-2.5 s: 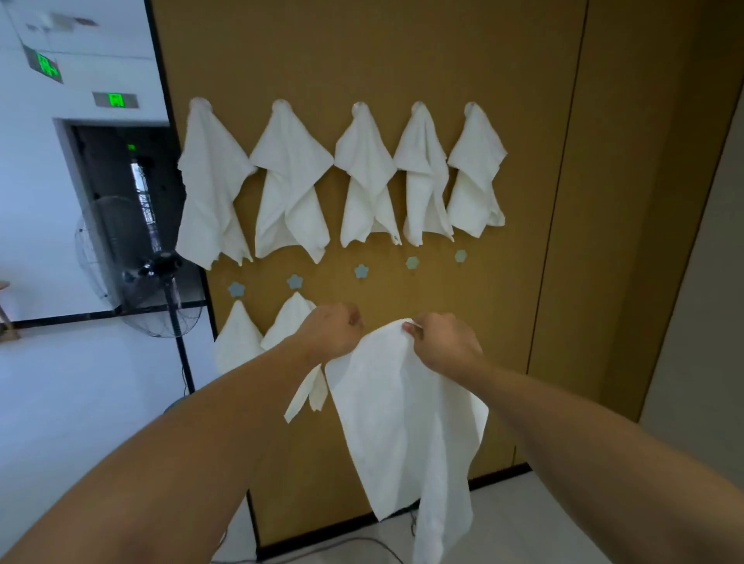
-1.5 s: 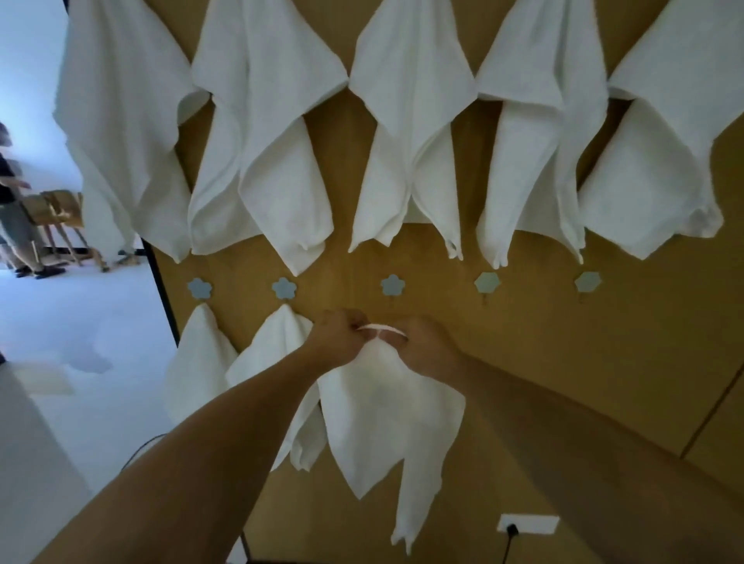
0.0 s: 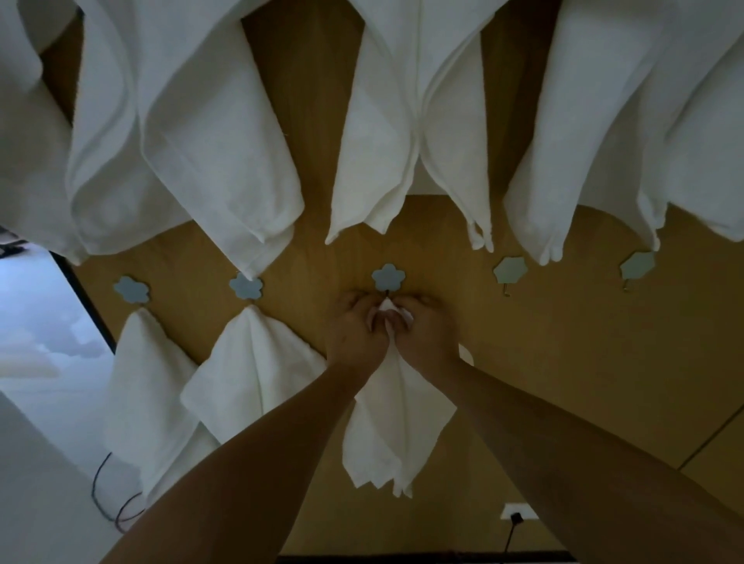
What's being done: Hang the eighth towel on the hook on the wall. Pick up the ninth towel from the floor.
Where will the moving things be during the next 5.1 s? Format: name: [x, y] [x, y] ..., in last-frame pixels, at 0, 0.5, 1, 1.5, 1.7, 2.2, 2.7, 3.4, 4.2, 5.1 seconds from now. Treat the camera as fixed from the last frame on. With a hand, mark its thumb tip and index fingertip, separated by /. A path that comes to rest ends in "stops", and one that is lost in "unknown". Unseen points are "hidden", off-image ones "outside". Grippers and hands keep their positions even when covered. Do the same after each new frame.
white towel: [395, 407] [387, 410] [403, 423] [415, 487] [415, 487] hidden hidden hidden hidden hidden
left hand: [381, 313]/[382, 305] [374, 308]/[381, 309] [371, 319]/[369, 305] [273, 390]/[259, 358] [98, 511]/[81, 462] unknown
right hand: [389, 310]/[391, 306] [388, 312]/[388, 326] [390, 321]/[395, 314] [312, 378]/[319, 344] [153, 462]/[169, 395] unknown

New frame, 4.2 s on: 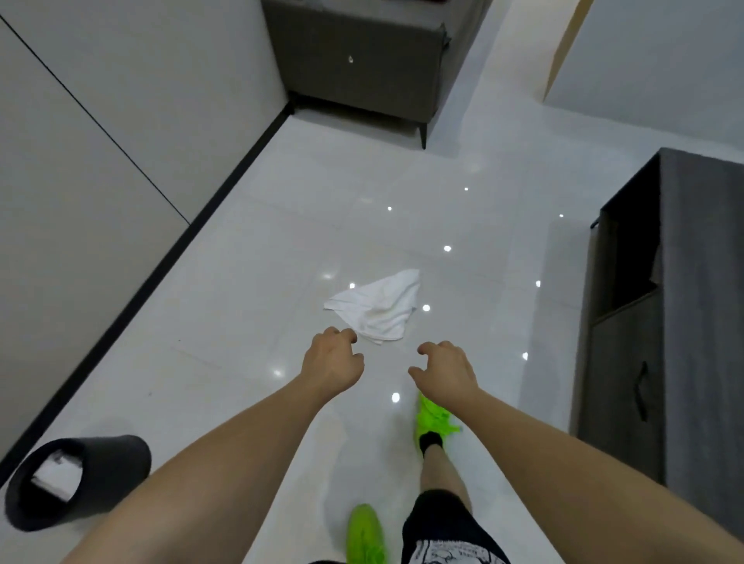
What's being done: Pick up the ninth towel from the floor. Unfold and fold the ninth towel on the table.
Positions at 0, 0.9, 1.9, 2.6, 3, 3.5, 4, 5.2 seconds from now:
white towel: [384, 302] [384, 302] [389, 297] [384, 223] [423, 141] [493, 93] [686, 233] outside
left hand: [356, 354]/[350, 338] [365, 309]/[361, 310] [355, 322]/[353, 323] [375, 181]/[371, 178] [414, 39]/[410, 22] outside outside outside
right hand: [411, 366]/[422, 348] [386, 313]/[389, 315] [380, 321]/[379, 321] [403, 177]/[398, 179] outside/[417, 5] outside outside outside

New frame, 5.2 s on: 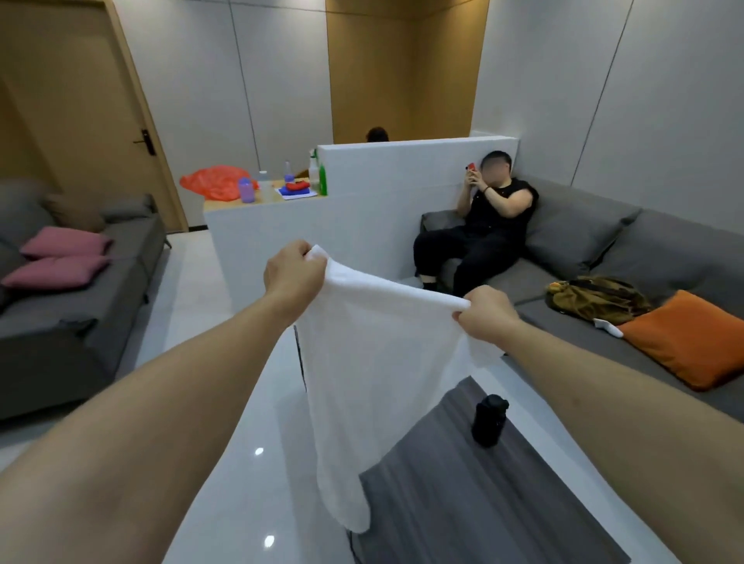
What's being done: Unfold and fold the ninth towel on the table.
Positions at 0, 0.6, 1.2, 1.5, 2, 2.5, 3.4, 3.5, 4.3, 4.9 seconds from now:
white towel: [378, 366] [425, 278] [457, 418] [465, 524] [474, 551] [437, 513] [428, 526] [428, 520] [424, 525] outside
left hand: [313, 254]/[316, 267] [340, 199]/[339, 204] [371, 421]/[378, 421] outside [385, 538]/[388, 539] [365, 477]/[365, 482] [347, 484]/[341, 483] [346, 482]/[341, 479] outside outside
right hand: [460, 314]/[465, 321] [463, 208]/[472, 217] [500, 407]/[516, 399] [543, 544]/[553, 532] [513, 491]/[526, 496] [461, 445]/[465, 450] [445, 453]/[446, 453] [445, 447]/[447, 448] outside outside

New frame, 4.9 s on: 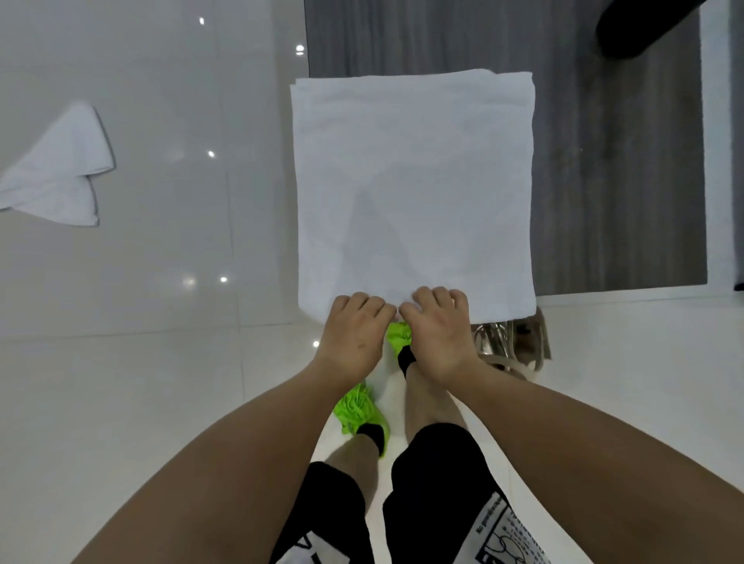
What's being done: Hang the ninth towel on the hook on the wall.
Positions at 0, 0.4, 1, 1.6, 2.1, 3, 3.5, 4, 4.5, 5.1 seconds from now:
left hand: [373, 327]/[384, 319] [361, 233]/[340, 201] unknown
right hand: [422, 325]/[411, 318] [394, 219]/[393, 195] unknown

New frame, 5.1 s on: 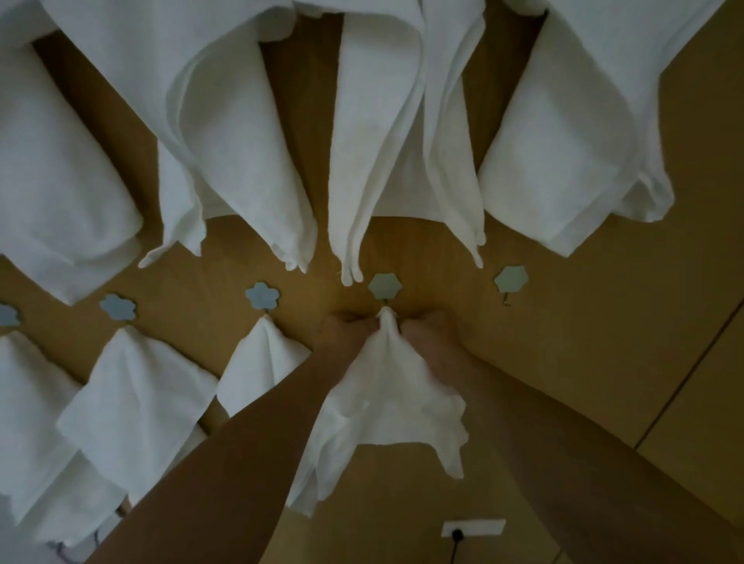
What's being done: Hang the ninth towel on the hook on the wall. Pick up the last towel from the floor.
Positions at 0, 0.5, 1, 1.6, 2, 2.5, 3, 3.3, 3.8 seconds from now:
left hand: [379, 314]/[376, 325] [359, 335]/[366, 338] [357, 345]/[360, 358] [235, 463]/[229, 454] unknown
right hand: [391, 318]/[399, 335] [412, 357]/[414, 366] [435, 366]/[438, 374] [301, 445]/[303, 407] outside unknown

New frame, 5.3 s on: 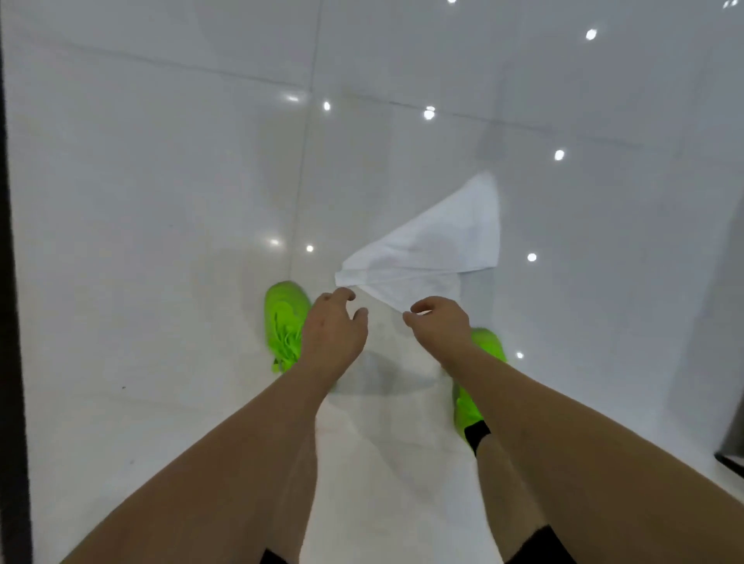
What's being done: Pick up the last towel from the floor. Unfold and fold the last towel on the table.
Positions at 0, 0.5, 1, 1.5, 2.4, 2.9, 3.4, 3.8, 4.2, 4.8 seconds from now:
white towel: [432, 250] [438, 244] [438, 238] [488, 165] hidden hidden hidden hidden hidden hidden
left hand: [362, 309]/[352, 297] [334, 292]/[330, 286] [347, 271]/[342, 262] [524, 199]/[477, 146] unknown
right hand: [404, 312]/[408, 311] [374, 257]/[373, 268] [382, 246]/[386, 244] [696, 73]/[668, 36] unknown

